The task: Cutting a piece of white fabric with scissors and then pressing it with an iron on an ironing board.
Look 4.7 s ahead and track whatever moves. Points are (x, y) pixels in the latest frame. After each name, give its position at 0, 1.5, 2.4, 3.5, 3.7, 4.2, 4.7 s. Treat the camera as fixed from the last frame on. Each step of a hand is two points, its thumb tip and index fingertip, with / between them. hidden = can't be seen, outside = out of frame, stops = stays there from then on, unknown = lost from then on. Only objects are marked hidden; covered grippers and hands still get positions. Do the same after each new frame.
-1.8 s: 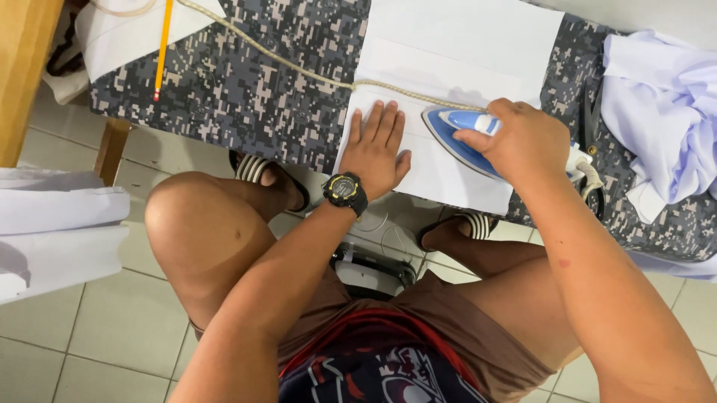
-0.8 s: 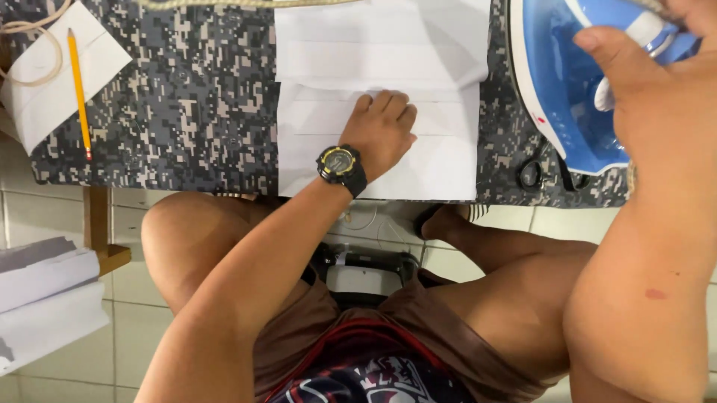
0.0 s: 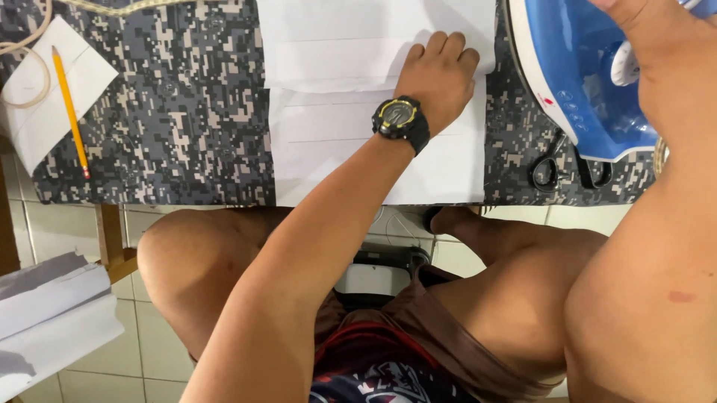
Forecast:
blue and white iron: (583, 67) (398, 52) (337, 50) (402, 15) (411, 34) (358, 40) (324, 44)
left hand: (457, 72)/(461, 66) (315, 147)/(290, 96) (396, 237)/(396, 230) (329, 143)/(312, 94) (327, 145)/(310, 95) (327, 148)/(310, 102) (324, 146)/(301, 101)
right hand: outside (354, 61)/(381, 19) (295, 64)/(314, 19) (356, 17)/outside (368, 35)/outside (320, 56)/(341, 11) (282, 57)/(306, 28)

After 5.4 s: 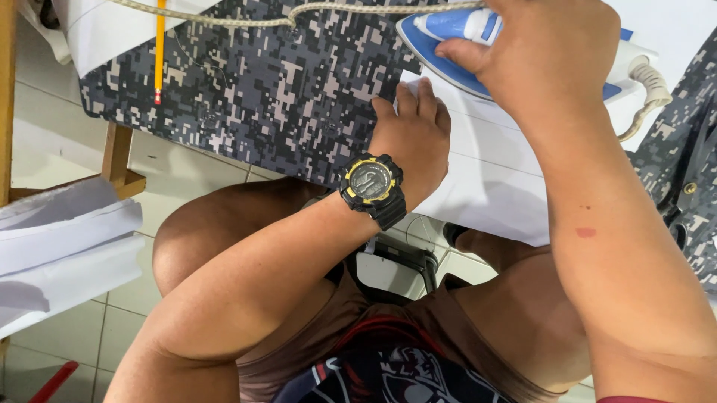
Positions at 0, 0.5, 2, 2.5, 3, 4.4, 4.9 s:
blue and white iron: (499, 50) (500, 52) (504, 59) (514, 66) (507, 59) (603, 90) (597, 84)
left hand: (439, 143)/(436, 100) (436, 141)/(436, 100) (426, 127)/(424, 89) (430, 121)/(423, 91) (431, 123)/(425, 89) (490, 135)/(478, 67) (425, 49)/(416, 27)
right hand: (445, 46)/(491, 27) (445, 46)/(492, 31) (440, 55)/(495, 22) (453, 61)/(503, 27) (443, 50)/(495, 23) (542, 67)/(607, 41) (541, 61)/(598, 37)

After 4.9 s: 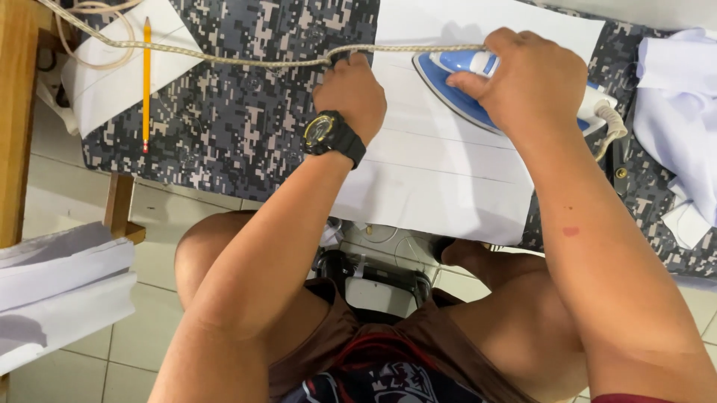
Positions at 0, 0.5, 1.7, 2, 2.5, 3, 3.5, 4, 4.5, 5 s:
blue and white iron: (502, 92) (534, 109) (530, 111) (526, 108) (541, 127) (602, 146) (419, 167) (213, 125) stops
white fabric piece with slanted edge: (476, 43) (475, 56) (442, 78) (436, 78) (444, 78) (449, 80) (456, 67) (456, 67) (456, 67) (461, 89)
left hand: (363, 83)/(354, 66) (388, 74)/(376, 76) (353, 83)/(347, 95) (351, 86)/(326, 97) (350, 87)/(343, 103) (342, 70)/(316, 93) outside/(166, 53) (77, 39)/(81, 34) (343, 76)/(338, 69) (419, 86)/(425, 96)
right hand: (454, 79)/(495, 55) (490, 95)/(535, 75) (489, 88)/(533, 70) (480, 88)/(528, 68) (493, 112)/(541, 96) (597, 100)/(633, 105) (433, 141)/(443, 116) (191, 82)/(263, 48) (465, 169)/(476, 152) (464, 148)/(476, 178)

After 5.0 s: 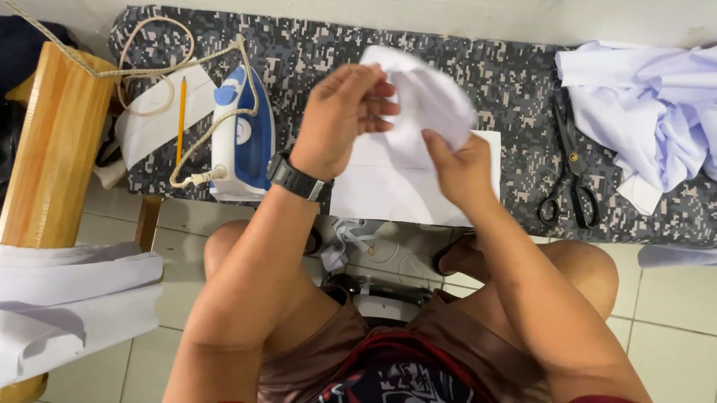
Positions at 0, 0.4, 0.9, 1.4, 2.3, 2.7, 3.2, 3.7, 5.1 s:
white fabric piece with slanted edge: (423, 101) (461, 161) (441, 173) (294, 74) (325, 66) (367, 124) (364, 194) stops
white rectangular fabric piece with pencil lines: (406, 181) (406, 181) (406, 181) (406, 181) (450, 147) (509, 126) (415, 187) (412, 190) (384, 105)
left hand: (376, 73)/(383, 81) (372, 80)/(377, 84) (421, 147)/(430, 135) (274, 37)/(256, 66) (287, 11)/outside (341, 124)/(305, 90) (390, 187)/(388, 175) (392, 196)/(418, 177) (325, 123)/(324, 128)
right hand: (428, 136)/(441, 158) (468, 173)/(463, 156) (458, 202)/(450, 188) (460, 159)/(469, 124) (544, 126)/(545, 119) (470, 166)/(468, 177) (464, 173)/(467, 163) (469, 168)/(474, 146) (513, 155)/(520, 131)

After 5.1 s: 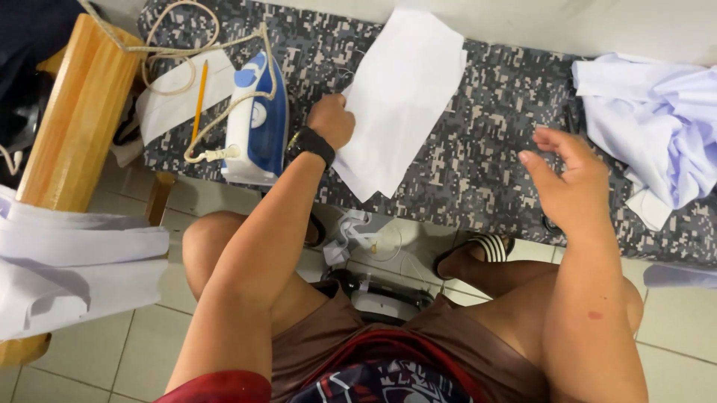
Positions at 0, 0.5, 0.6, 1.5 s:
white fabric piece with slanted edge: (358, 179) (358, 179) (358, 179) (418, 133)
white rectangular fabric piece with pencil lines: (401, 101) (398, 105) (399, 104) (421, 153)
black scissors: (571, 118) (571, 118) (571, 118) (567, 174)
left hand: (341, 116)/(340, 120) (367, 120)/(359, 126) (364, 122)/(357, 126) (384, 191)/(375, 182)
right hand: (527, 155)/(536, 132) (604, 177)/(615, 179) (583, 183)/(615, 179) (556, 182)/(560, 185)

